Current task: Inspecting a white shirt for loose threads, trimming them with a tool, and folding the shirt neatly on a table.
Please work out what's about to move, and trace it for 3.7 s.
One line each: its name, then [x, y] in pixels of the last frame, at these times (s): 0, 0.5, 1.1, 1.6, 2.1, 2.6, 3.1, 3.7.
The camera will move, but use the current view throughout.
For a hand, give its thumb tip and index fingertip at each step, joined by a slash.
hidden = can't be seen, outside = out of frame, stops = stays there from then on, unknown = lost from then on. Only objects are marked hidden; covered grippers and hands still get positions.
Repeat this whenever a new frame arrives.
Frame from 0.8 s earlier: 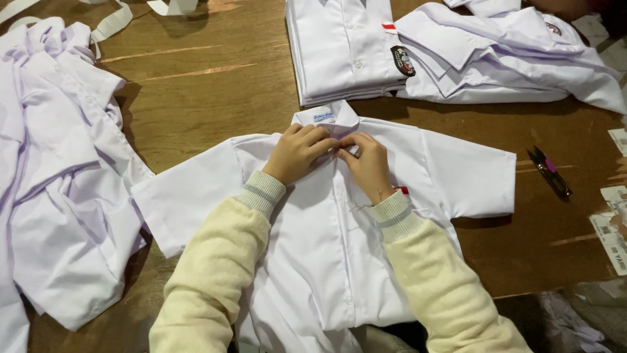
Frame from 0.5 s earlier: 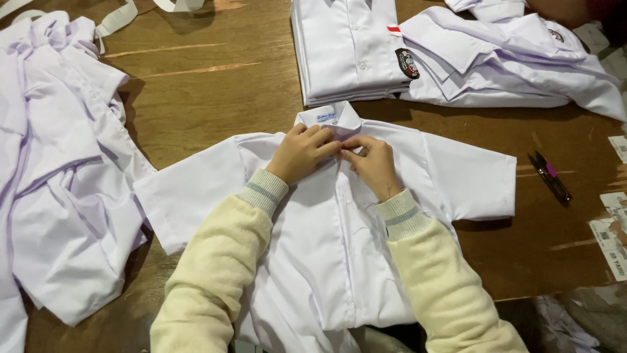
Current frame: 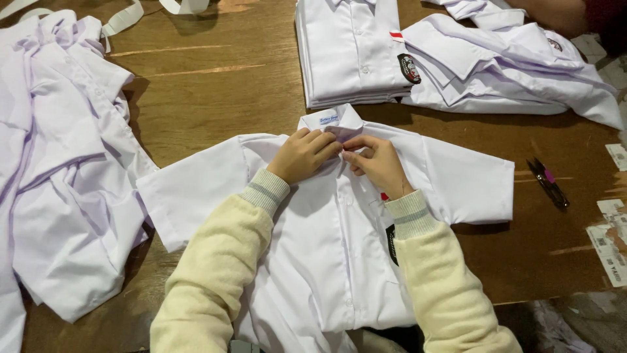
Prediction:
left hand: [338, 152]/[338, 147] [336, 151]/[337, 146] [337, 153]/[337, 151] [343, 150]/[330, 146] [330, 165]/[331, 155] [343, 173]/[340, 162] [351, 169]/[341, 162] [352, 171]/[342, 162]
right hand: [345, 156]/[346, 145] [345, 155]/[346, 147] [345, 158]/[345, 150] [342, 157]/[347, 151] [351, 164]/[358, 165] [362, 128]/[353, 157] [358, 153]/[356, 157] [350, 158]/[352, 160]

